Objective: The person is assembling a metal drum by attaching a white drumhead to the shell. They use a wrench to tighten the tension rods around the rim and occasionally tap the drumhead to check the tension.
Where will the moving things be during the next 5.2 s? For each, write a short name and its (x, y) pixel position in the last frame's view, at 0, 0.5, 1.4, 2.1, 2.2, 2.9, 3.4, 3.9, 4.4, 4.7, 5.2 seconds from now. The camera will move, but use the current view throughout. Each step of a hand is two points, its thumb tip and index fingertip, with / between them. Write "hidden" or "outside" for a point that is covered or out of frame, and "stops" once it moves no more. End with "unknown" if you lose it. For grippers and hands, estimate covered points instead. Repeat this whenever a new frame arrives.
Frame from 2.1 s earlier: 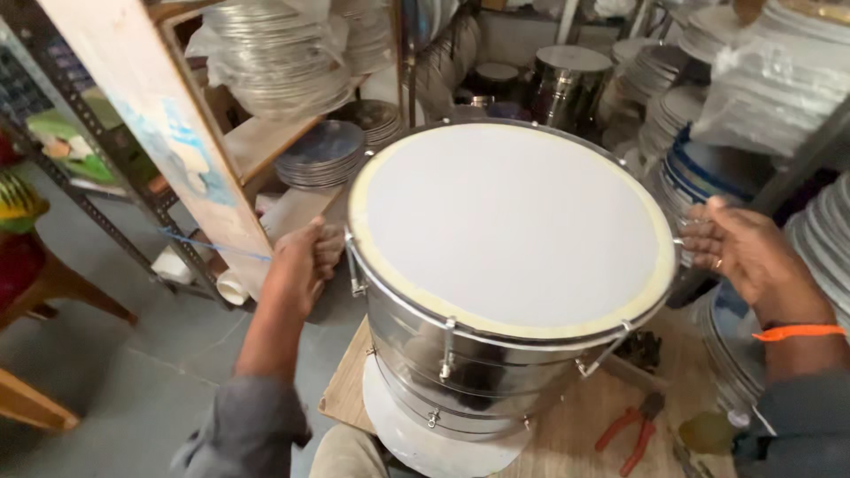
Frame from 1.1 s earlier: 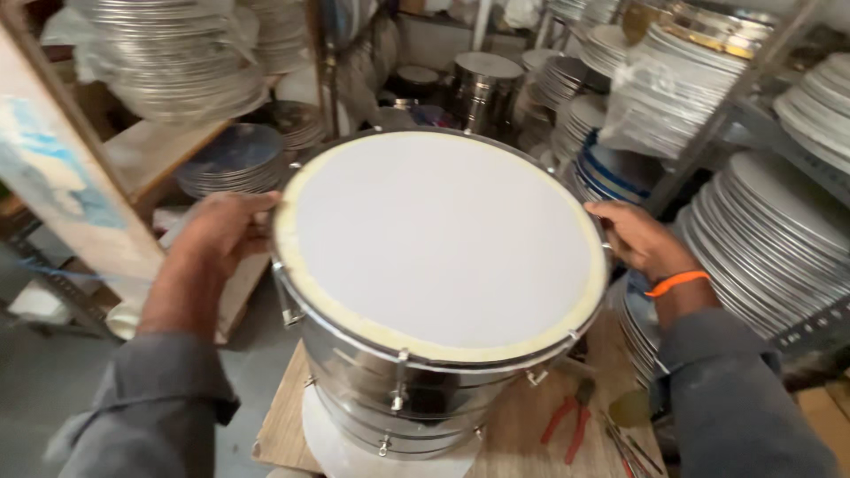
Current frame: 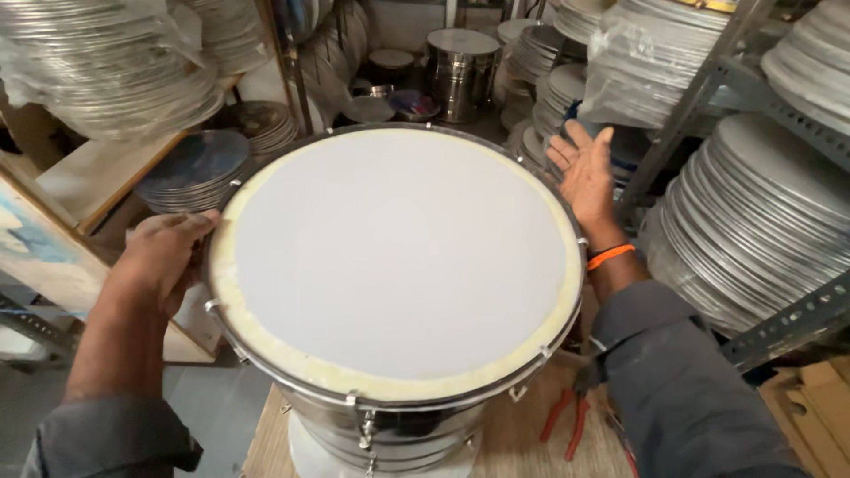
metal drum with white drumhead: (396, 285) (397, 327) (369, 374) (363, 403) (360, 399) (393, 307) (400, 302) (411, 325) (434, 313) stops
left hand: (210, 211)/(224, 220) (223, 425)/(214, 425) (370, 470)/outside (372, 472)/(355, 477) (370, 472)/(356, 475) (246, 369)/(243, 364) (374, 459)/(359, 437) outside/(510, 465) (541, 432)/(568, 395) (545, 422)/(568, 390) (545, 418)/(568, 392)
right hand: (612, 137)/(568, 126) (628, 378)/(622, 375) (360, 456)/(325, 435) (359, 472)/(321, 446) (367, 477)/(330, 451) outside/(488, 440) (507, 393)/(522, 347) (553, 376)/(556, 364) (498, 458)/(518, 440) (501, 430)/(523, 430) (505, 443)/(529, 437)

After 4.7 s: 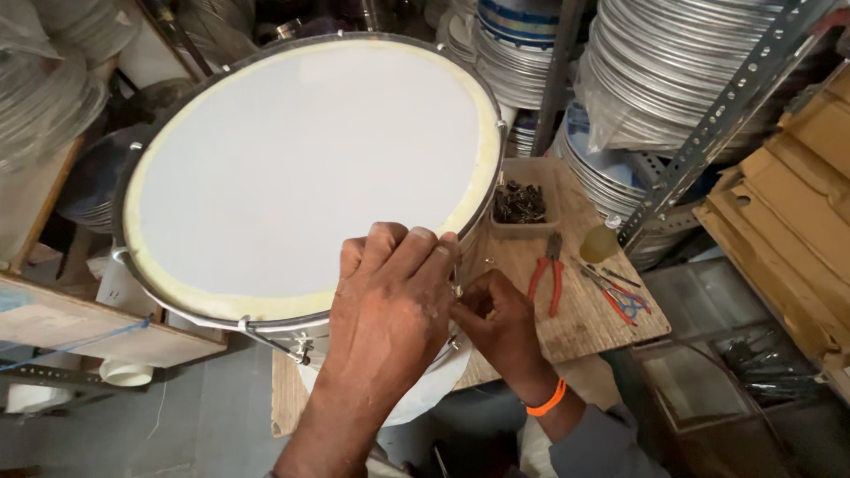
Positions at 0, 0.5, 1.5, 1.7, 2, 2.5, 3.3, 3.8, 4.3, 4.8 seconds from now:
metal drum with white drumhead: (319, 210) (320, 215) (318, 212) (313, 209) (325, 223) (302, 260) (285, 261) (278, 265) (285, 266) (301, 256)
left hand: (440, 276)/(451, 238) (439, 272)/(450, 240) (533, 183)/(499, 93) (537, 186)/(502, 94) (525, 256)/(542, 196) (307, 389)/(296, 384) (302, 381)/(285, 376) (299, 385)/(272, 385) (310, 377)/(288, 386) (303, 377)/(281, 385)
right hand: (449, 305)/(469, 298) (451, 314)/(473, 301) (444, 306)/(464, 299) (448, 305)/(464, 302) (460, 315)/(453, 299) (444, 272)/(449, 260) (323, 339)/(305, 312) (289, 349)/(228, 333) (283, 353)/(210, 345) (283, 357)/(214, 345)

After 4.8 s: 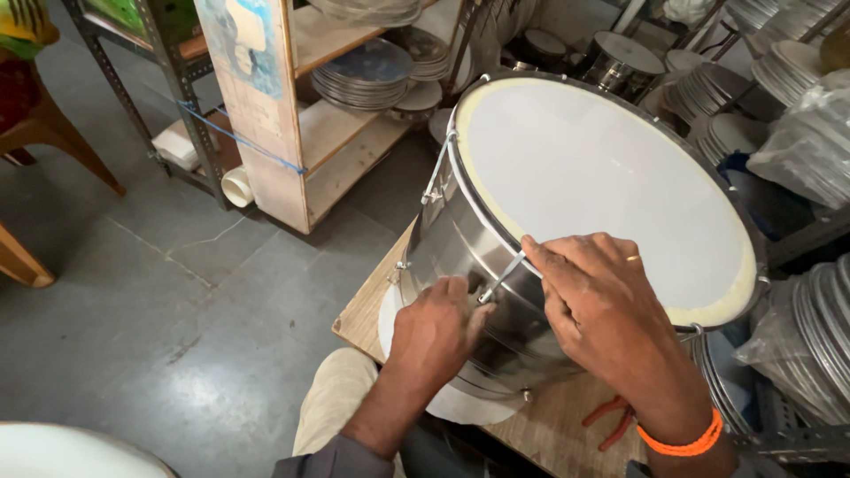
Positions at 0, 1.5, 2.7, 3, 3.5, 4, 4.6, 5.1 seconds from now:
metal drum with white drumhead: (578, 232) (564, 225) (556, 229) (554, 235) (594, 223) (571, 218) (573, 212) (569, 210)
left hand: (482, 309)/(461, 300) (483, 298)/(467, 286) (476, 300)/(478, 283) (531, 354)/(540, 326) (576, 298)/(597, 276) (569, 294)/(576, 276) (573, 291)/(584, 276) (588, 289)/(583, 282)
right hand: (550, 288)/(527, 241) (546, 273)/(518, 229) (607, 351)/(615, 328) (613, 329)/(617, 322) (632, 348)/(668, 325) (597, 301)/(622, 292) stops

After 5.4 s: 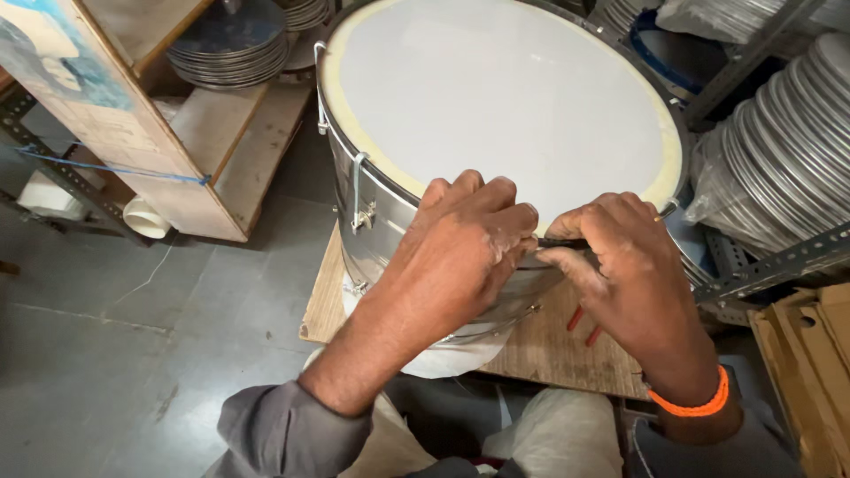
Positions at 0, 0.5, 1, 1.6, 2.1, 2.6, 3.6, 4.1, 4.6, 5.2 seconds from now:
metal drum with white drumhead: (489, 159) (497, 159) (492, 153) (488, 153) (502, 144) (512, 135) (489, 166) (507, 165) (519, 152) (526, 142)
left hand: (518, 250)/(527, 238) (511, 253)/(534, 226) (515, 258)/(533, 240) (524, 260)/(542, 233) (538, 244)/(547, 234) (526, 247)/(561, 224) (708, 263)/(705, 168) (711, 269)/(705, 168) (720, 250)/(720, 155) (710, 233)/(717, 168)
right hand: (540, 256)/(560, 234) (542, 256)/(564, 236) (541, 258)/(562, 237) (485, 317)/(509, 303) (491, 295)/(502, 290) (493, 292)/(506, 295) (496, 300)/(505, 298) (499, 297)/(514, 293) (495, 300)/(519, 300) (493, 296)/(502, 299)

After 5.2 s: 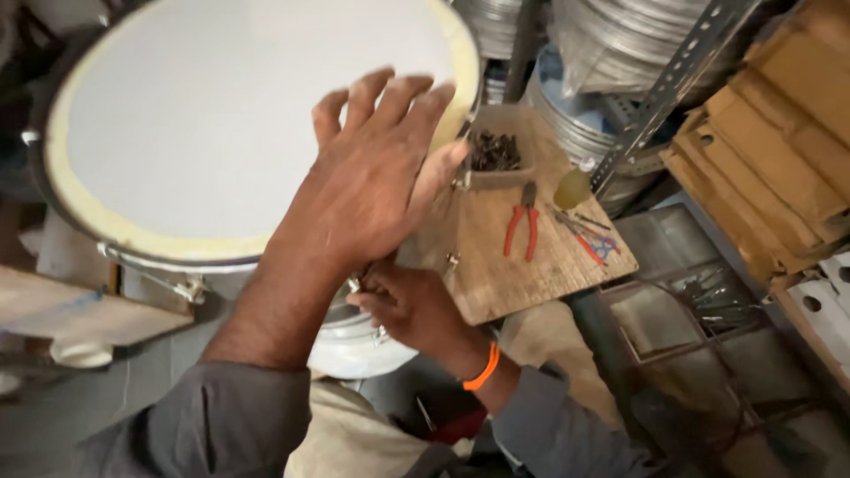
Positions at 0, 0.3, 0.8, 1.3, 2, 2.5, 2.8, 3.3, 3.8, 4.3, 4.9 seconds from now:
metal drum with white drumhead: (266, 153) (307, 123) (356, 121) (352, 115) (349, 101) (344, 110) (343, 106) (320, 122) (303, 140) (300, 200) (297, 206)
left hand: (455, 154)/(440, 87) (443, 152)/(451, 109) (483, 120)/(468, 127) (487, 112)/(459, 126) (479, 140)/(475, 102) (468, 141)/(472, 102) (470, 141)/(469, 103) (466, 163)/(471, 117) (480, 252)/(490, 196) (365, 322)/(335, 312) (365, 292)/(345, 301)
right hand: (353, 295)/(369, 291) (413, 257)/(419, 246) (475, 204)/(484, 176) (471, 201)/(482, 178) (469, 200)/(486, 179) (473, 194)/(473, 178) (465, 198)/(478, 187) (474, 197)/(475, 182) (473, 182)/(474, 166) (474, 210)/(476, 198) (335, 284)/(296, 267)

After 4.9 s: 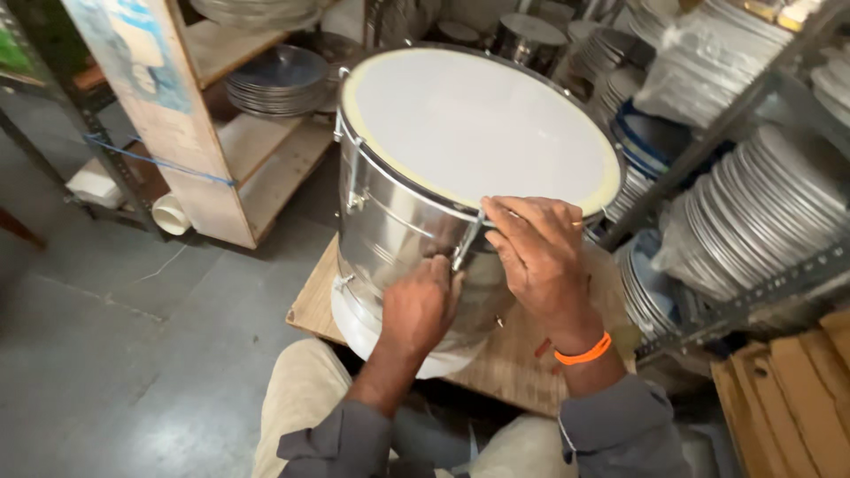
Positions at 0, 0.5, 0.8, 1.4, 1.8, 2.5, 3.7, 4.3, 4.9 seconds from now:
metal drum with white drumhead: (465, 193) (476, 187) (479, 179) (472, 171) (487, 174) (507, 189) (467, 192) (450, 178) (467, 171)
left hand: (461, 277)/(443, 274) (467, 279)/(450, 282) (471, 274)/(457, 281) (469, 270)/(457, 279) (428, 289)/(417, 279) (353, 106)/(359, 89) (332, 95)/(338, 105) (310, 125)/(317, 121) (351, 101)/(359, 95)
right hand: (491, 236)/(490, 206) (483, 219)/(486, 205) (487, 215)/(492, 206) (485, 227)/(489, 198) (484, 242)/(490, 217) (542, 268)/(541, 239) (628, 144)/(615, 151) (652, 164)/(646, 164) (657, 202)/(642, 192)

